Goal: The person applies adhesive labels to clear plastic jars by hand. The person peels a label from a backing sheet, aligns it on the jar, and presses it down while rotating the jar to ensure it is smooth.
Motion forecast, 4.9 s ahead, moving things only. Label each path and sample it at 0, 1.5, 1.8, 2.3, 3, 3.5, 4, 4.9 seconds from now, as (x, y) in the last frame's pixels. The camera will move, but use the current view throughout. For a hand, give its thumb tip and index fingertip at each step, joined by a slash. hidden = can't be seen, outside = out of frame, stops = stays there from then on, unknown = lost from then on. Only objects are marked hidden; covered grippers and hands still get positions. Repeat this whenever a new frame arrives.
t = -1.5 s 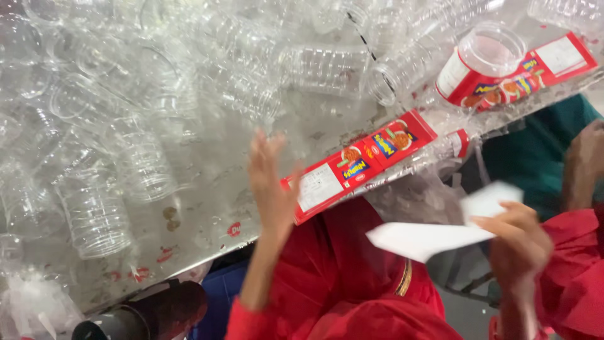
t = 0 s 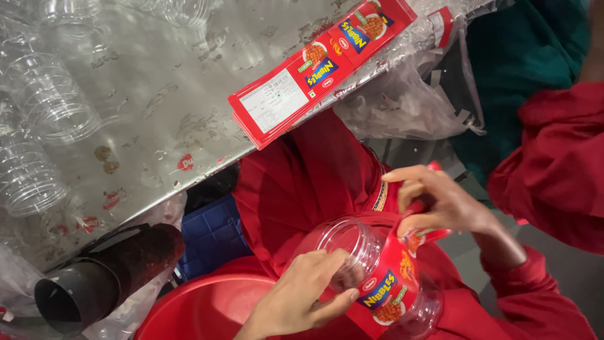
clear plastic jar: (377, 279) outside outside outside stops
red Nibbles label: (394, 279) (486, 15) outside outside stops
red Nibbles label: (323, 68) (323, 68) (329, 70) (216, 179) (337, 208) (353, 227) (329, 203) (318, 193)
white backing paper strip: hidden hidden hidden hidden hidden hidden (362, 277) (366, 238)
left hand: (357, 293)/(351, 280) (312, 146)/(276, 111) (285, 137)/(284, 128) (255, 239)/(251, 227) (354, 246)/(350, 249) (320, 269)/(327, 265) (325, 280)/(318, 274) (339, 231)/(340, 226)
right hand: (404, 234)/(391, 176) (429, 62)/outside outside (362, 216)/(371, 202) (352, 251)/(354, 233) (361, 218)/(354, 209) (346, 212)/(336, 202) (346, 232)/(348, 218)

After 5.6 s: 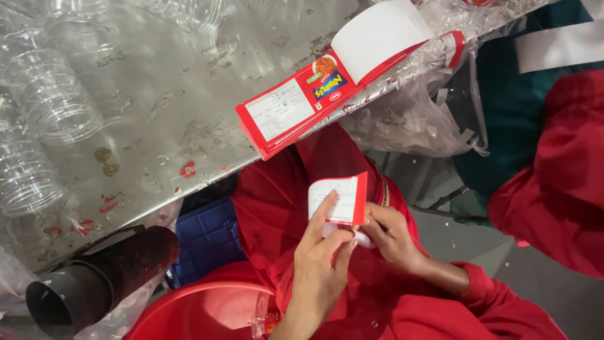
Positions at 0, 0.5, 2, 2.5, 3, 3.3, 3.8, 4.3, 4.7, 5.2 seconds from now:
clear plastic jar: (187, 8) hidden (201, 4) (383, 276) (387, 283) (414, 244) (345, 192) (422, 101) outside outside
red Nibbles label: (338, 201) (341, 203) (539, 207) (377, 307) (397, 291) (349, 229) (343, 193) (417, 97) outside outside
left hand: (351, 239)/(349, 237) (347, 242)/(342, 238) (202, 57)/(200, 51) (354, 290)/(352, 271) (351, 310)/(358, 283) (344, 260)/(341, 212) (337, 239)/(312, 199) (344, 194)/(322, 163) (286, 143)/(286, 132) (287, 138)/(284, 137)
right hand: (354, 215)/(349, 219) (359, 222)/(352, 224) (575, 197)/(562, 179) (392, 288)/(379, 236) (396, 255)/(375, 205) (391, 248)/(398, 206) (365, 223)/(378, 211) (403, 165)/(435, 100) (447, 28)/outside (339, 107)/(353, 62)

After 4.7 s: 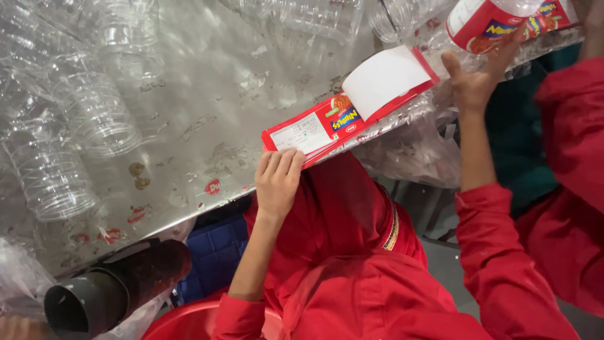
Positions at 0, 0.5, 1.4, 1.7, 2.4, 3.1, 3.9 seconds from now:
red Nibbles label: (347, 113) (338, 114) (313, 134) (303, 133) (352, 234) (346, 211) (350, 218)
left hand: (298, 164)/(299, 153) (300, 159)/(297, 158) (294, 163)/(266, 138) (295, 116)/(298, 109) (367, 270)/(363, 262) (338, 268)/(342, 252) (358, 267)/(354, 255)
right hand: (450, 65)/(515, 33) (349, 133)/(364, 93) (315, 161)/(320, 139) (315, 166)/(318, 139) (363, 259)/(363, 243) (433, 230)/(419, 227) (370, 253)/(375, 234)

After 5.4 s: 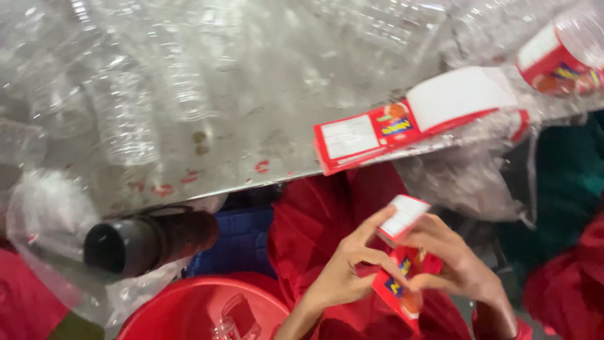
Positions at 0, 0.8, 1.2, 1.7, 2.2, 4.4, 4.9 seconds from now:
clear plastic jar: (187, 80) (285, 173) (415, 287) (416, 306) (395, 208) outside hidden
red Nibbles label: (401, 260) (580, 263) (400, 332) (414, 324) (384, 214) outside hidden
red Nibbles label: (406, 120) (406, 120) (406, 120) (406, 120) (406, 120) (371, 137) (393, 243)
left hand: (386, 280)/(404, 275) (266, 204)/(258, 197) (380, 309)/(374, 292) (366, 333)/(381, 310) (375, 257)/(349, 215) (318, 196)/(314, 183) (352, 258)/(355, 252)
right hand: (419, 289)/(412, 242) (507, 249)/(523, 235) (407, 313)/(414, 266) (412, 280)/(413, 239) (431, 259)/(491, 260) (573, 110)/(583, 103) (475, 263)/(451, 215)

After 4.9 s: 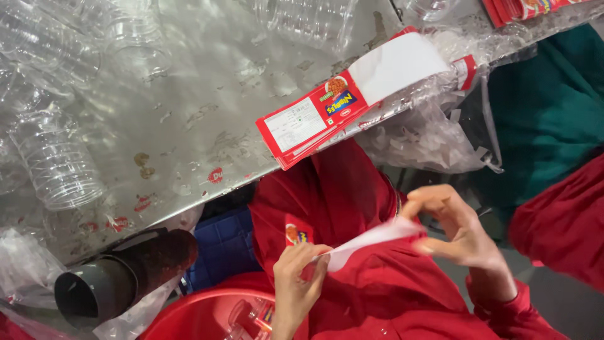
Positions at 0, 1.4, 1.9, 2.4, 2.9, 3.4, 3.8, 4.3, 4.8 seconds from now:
red Nibbles label: (354, 241) (323, 251) (344, 202) (346, 208) (358, 215) (354, 215) (374, 224) (375, 219) (351, 207)
white backing paper strip: hidden hidden (373, 239) (387, 250) (378, 248) (376, 248) (383, 261) (383, 263) (382, 250)
left hand: (327, 254)/(329, 249) (281, 334)/(267, 318) (357, 252)/(352, 243) (354, 252)/(353, 247) (363, 258)/(363, 248) (366, 261)/(364, 252) (373, 274)/(374, 267) (372, 276)/(374, 252) (370, 261)/(372, 258)
right hand: (443, 241)/(414, 194) (365, 203)/(363, 194) (371, 242)/(371, 232) (365, 246)/(369, 234) (383, 258)/(385, 239) (392, 238)/(389, 235) (389, 232)/(380, 238) (394, 267)/(404, 249) (377, 275)/(381, 248)

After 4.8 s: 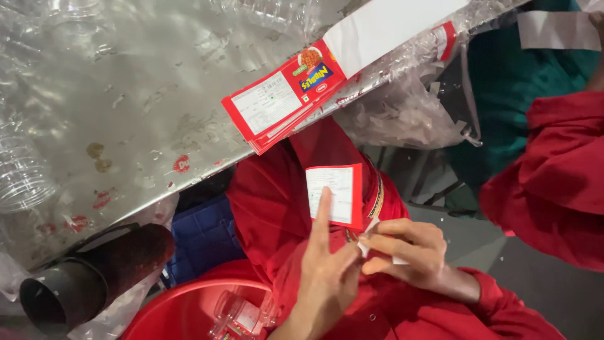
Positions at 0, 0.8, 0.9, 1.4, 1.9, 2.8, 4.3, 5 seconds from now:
clear plastic jar: (274, 11) (274, 11) (274, 11) (274, 11) (274, 11) (384, 249) (356, 186) outside
red Nibbles label: (335, 196) (340, 218) (341, 218) (359, 222) (396, 224) (542, 250) (349, 190) outside
left hand: (359, 250)/(360, 247) (334, 257)/(353, 247) (333, 256)/(352, 246) (348, 255)/(364, 246) (364, 259)/(383, 250) (353, 239)/(341, 237) (338, 233)/(315, 193) (354, 54)/(321, 21)
right hand: (366, 263)/(369, 236) (457, 82)/(439, 79) (435, 97)/(432, 84) (447, 104)/(448, 99) (417, 222)/(412, 206) (493, 220)/(493, 203) (369, 230)/(379, 224) (457, 38)/outside

